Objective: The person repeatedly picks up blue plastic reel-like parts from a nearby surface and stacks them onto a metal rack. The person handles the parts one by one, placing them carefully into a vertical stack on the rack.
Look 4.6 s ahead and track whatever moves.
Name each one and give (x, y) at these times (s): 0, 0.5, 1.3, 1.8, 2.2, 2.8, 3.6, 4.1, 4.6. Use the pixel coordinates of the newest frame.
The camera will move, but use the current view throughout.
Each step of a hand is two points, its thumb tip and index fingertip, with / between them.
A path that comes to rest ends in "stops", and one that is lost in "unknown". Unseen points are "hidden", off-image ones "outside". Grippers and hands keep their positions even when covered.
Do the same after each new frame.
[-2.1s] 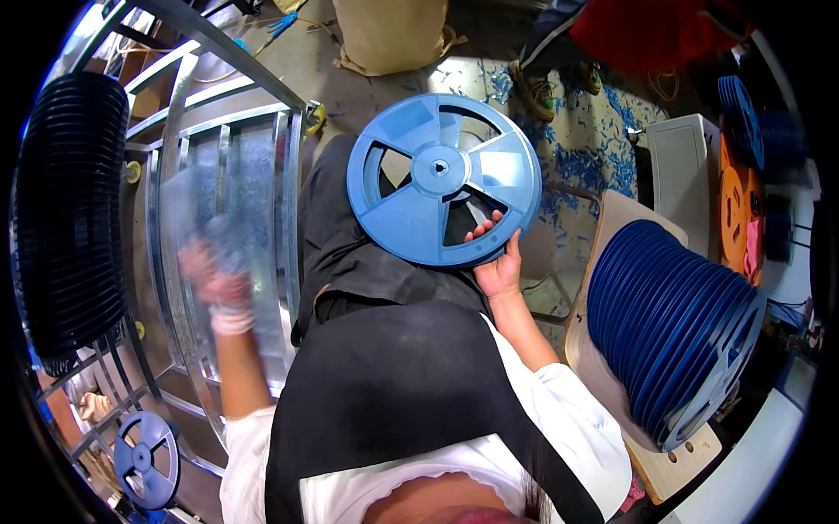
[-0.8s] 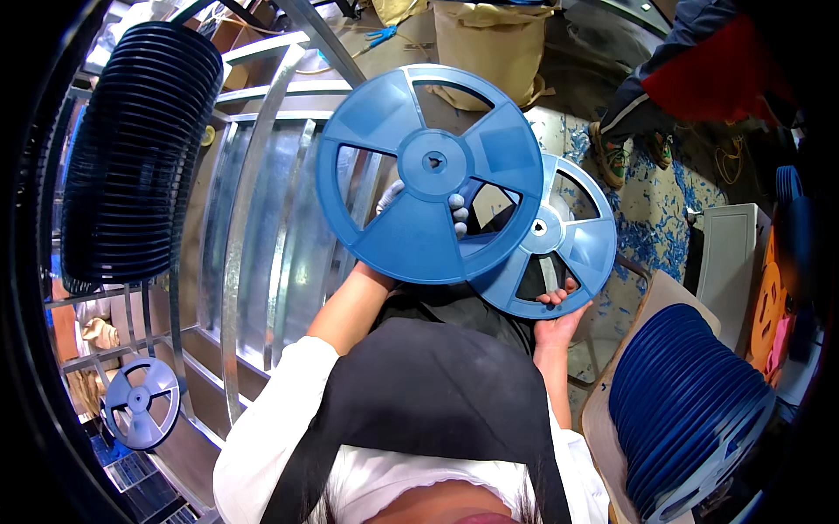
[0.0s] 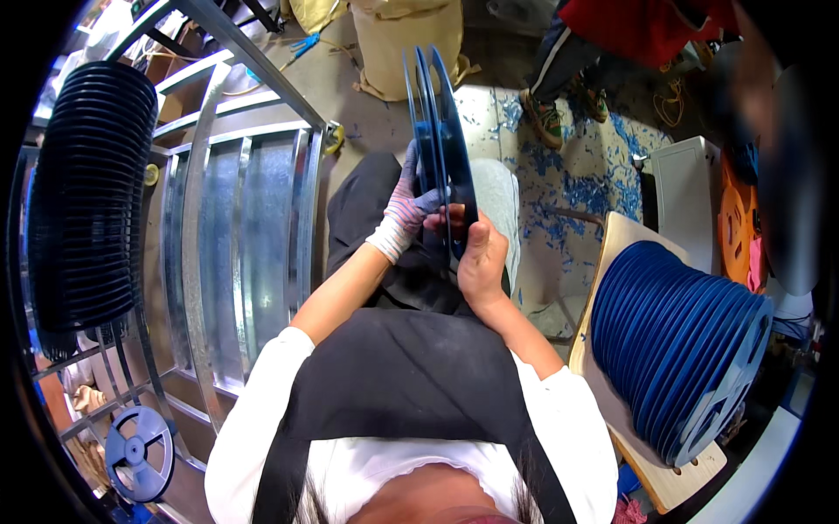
blue plastic reel: (425, 151) (335, 149) (210, 224) (154, 417) (89, 347) (96, 309) hidden hidden hidden
blue plastic reel: (450, 151) (339, 155) (216, 230) (157, 413) (90, 334) (96, 300) hidden hidden hidden
small stack of blue plastic reels: hidden hidden hidden hidden hidden hidden hidden (743, 394) (717, 377)
left hand: (424, 180)/(438, 163) (322, 180)/(375, 150) (194, 267)/(227, 217) (163, 429)/(156, 404) (106, 332)/(104, 322) (106, 313)/(96, 304) (69, 290)/(63, 274) (359, 99)/(357, 47) (375, 133)/(378, 94)
right hand: (484, 222)/(447, 209) (532, 189)/(521, 164) (454, 194)/(456, 185) (447, 199)/(455, 186) (453, 199)/(460, 182) (459, 199)/(462, 183) (447, 209)/(452, 194) (682, 353)/(731, 367) (646, 424)/(674, 431)

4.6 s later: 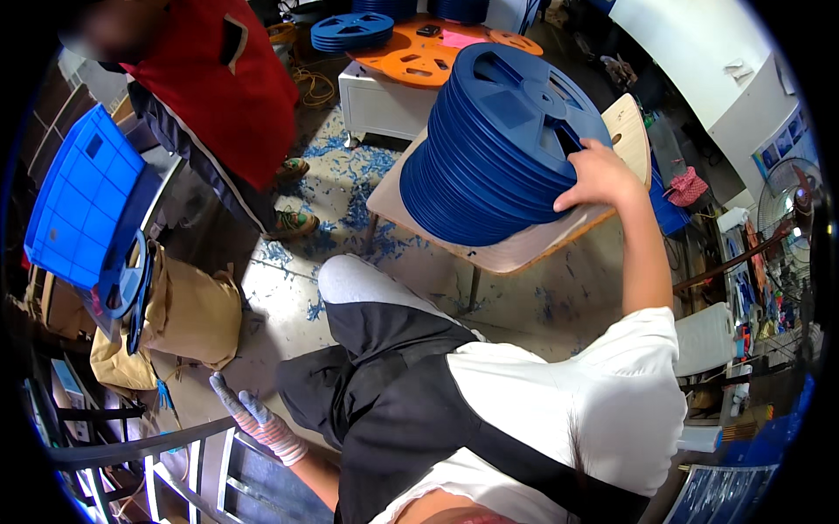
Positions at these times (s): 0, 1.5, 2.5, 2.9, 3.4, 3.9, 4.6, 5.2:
small stack of blue plastic reels: (527, 121) (532, 119) (521, 96) (509, 91) (499, 95) (509, 97) (163, 340) (313, 405)
left hand: (242, 393)/(215, 377) (265, 396)/(241, 383) (292, 388)/(272, 373) (296, 390)/(278, 375) (300, 396)/(281, 381) (303, 397)/(284, 381) (263, 408)/(251, 390) (234, 435)/(243, 412)
right hand: (559, 205)/(578, 168) (530, 182)/(539, 141) (455, 132)/(491, 91) (452, 141)/(475, 93) (469, 145)/(467, 98) (504, 120)/(488, 71) (384, 319)/(257, 347) (388, 382)/(385, 419)

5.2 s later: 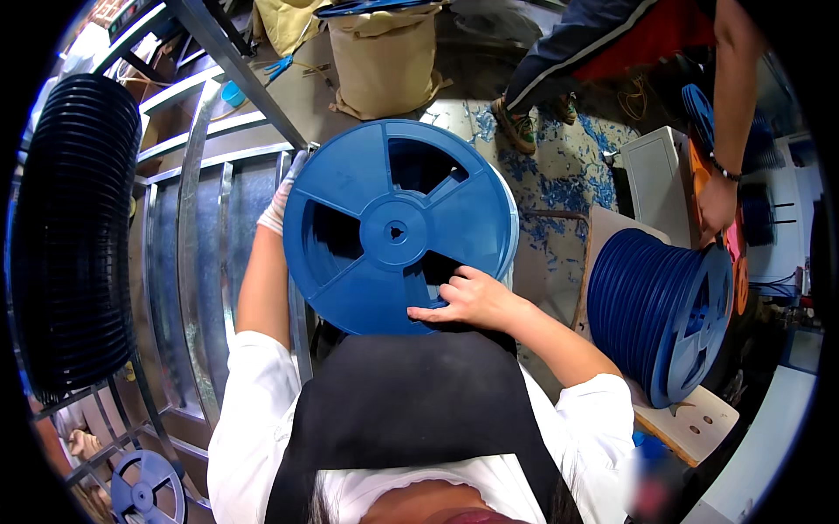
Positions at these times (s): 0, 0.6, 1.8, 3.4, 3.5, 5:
small stack of blue plastic reels: (396, 231) (408, 227) (418, 216) (422, 205) (422, 205) (276, 161)
left hand: (301, 151)/(330, 151) (323, 141)/(350, 154) (353, 154)/(354, 135) (415, 241)/(401, 190) (415, 242)/(401, 190) (253, 201)/(320, 160)
right hand: (449, 299)/(413, 313) (543, 251)/(515, 235) (480, 272)/(495, 248) (493, 259)/(482, 250) (495, 259)/(484, 250) (486, 229)/(515, 201)

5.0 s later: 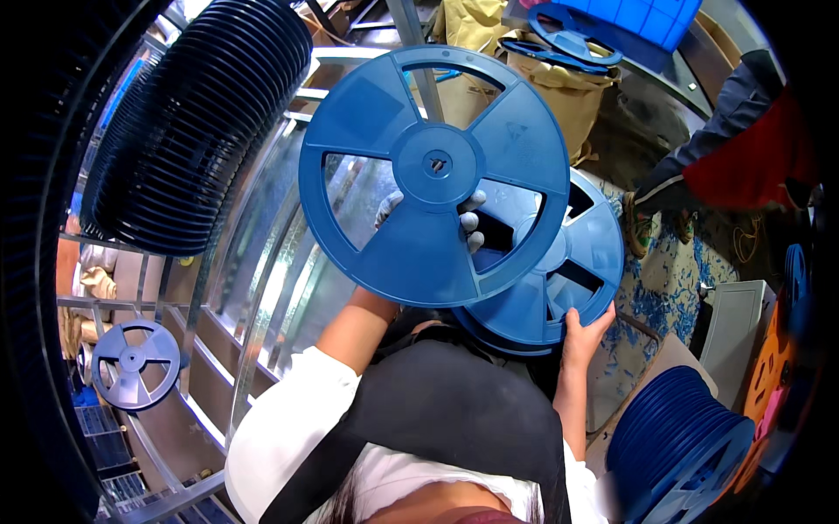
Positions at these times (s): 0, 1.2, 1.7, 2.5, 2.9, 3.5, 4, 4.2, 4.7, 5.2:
small stack of blue plastic reels: (437, 168) (537, 246) (533, 237) (451, 181) (408, 150) (537, 238) (535, 233) (536, 231) (522, 223) (425, 212)
small stack of blue plastic reels: (540, 259) (532, 287) (541, 279) (535, 263) (530, 252) (528, 280) (531, 279) (534, 279) (531, 282) (522, 254)
left hand: (402, 192)/(473, 186) (510, 276)/(517, 214) (508, 273)/(510, 206) (413, 207)/(477, 191) (403, 190)/(435, 158) (522, 271)/(528, 206) (512, 263)/(517, 198) (507, 261)/(513, 193) (492, 251)/(496, 176) (406, 272)/(464, 228)
right hand: (574, 309)/(609, 295) (571, 337)/(590, 318) (587, 293)/(609, 276) (583, 301)/(606, 284) (582, 303)/(605, 284) (573, 310)/(603, 295) (587, 316)/(597, 296) (577, 310)/(596, 293) (571, 304)/(587, 290) (572, 295)/(586, 278)

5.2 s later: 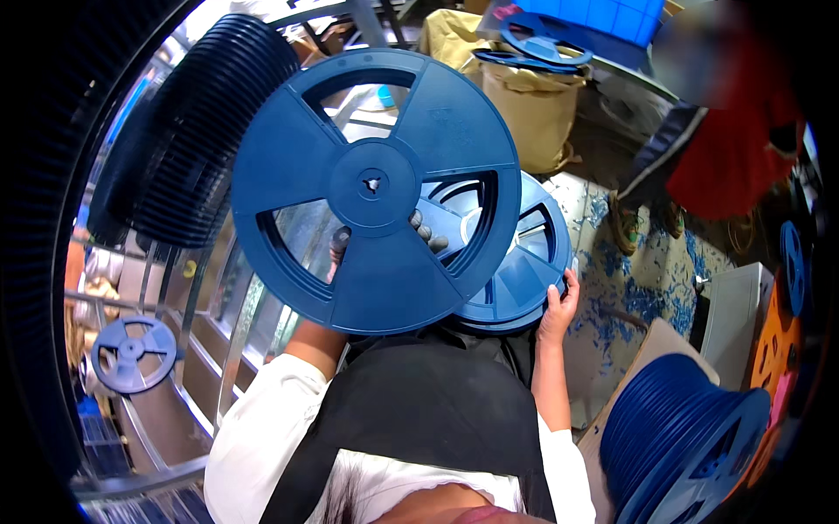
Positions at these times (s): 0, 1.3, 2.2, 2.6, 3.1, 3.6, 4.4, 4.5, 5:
small stack of blue plastic reels: (374, 187) (144, 275) (152, 241) hidden hidden hidden hidden hidden hidden
small stack of blue plastic reels: (498, 249) (448, 242) (456, 234) (447, 243) (438, 241) (456, 239) (493, 250) (487, 250) (481, 245)
left hand: (357, 237)/(412, 203) (141, 278)/(146, 270) (140, 253)/(149, 235) (122, 252)/(134, 238) (242, 247)/(215, 214) (436, 263)/(452, 208) (381, 174)/(439, 164) (383, 177)/(447, 173) (377, 176)/(403, 160)
right hand: (550, 287)/(565, 270) (521, 261)/(529, 240) (522, 255)/(531, 238) (519, 264)/(528, 245) (511, 265)/(523, 244) (557, 264)/(545, 245) (552, 278)/(568, 257) stops

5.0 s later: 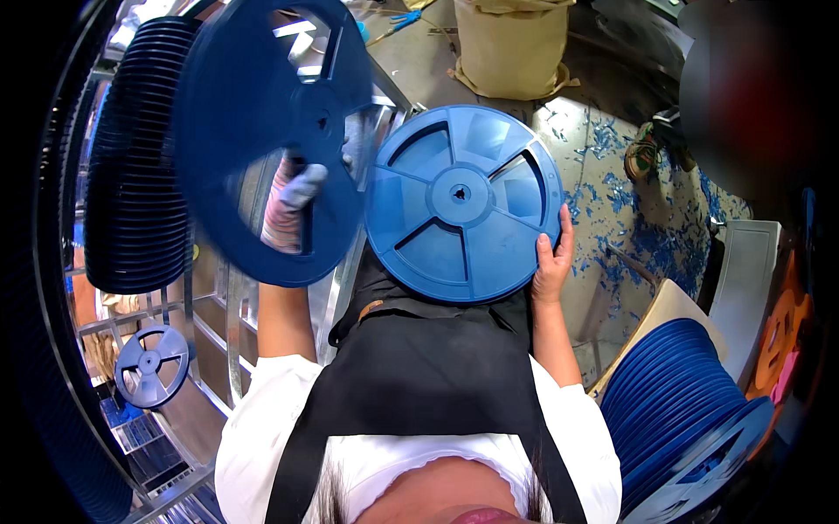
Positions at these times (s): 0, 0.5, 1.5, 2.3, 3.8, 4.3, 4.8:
small stack of blue plastic reels: (461, 200) (457, 194) (370, 139) (366, 163) (446, 172) (261, 205) (188, 312)
left hand: (308, 166)/(345, 130) (435, 226)/(453, 165) (334, 172)/(418, 159) (344, 197)/(405, 163) (410, 215)/(389, 149) (257, 270)/(311, 195) (200, 353)/(224, 288)
right hand: (542, 233)/(562, 207) (552, 232)/(563, 204) (544, 220)/(554, 197) (553, 218)/(561, 196) (620, 433)/(611, 377) outside (374, 479)/(324, 499)

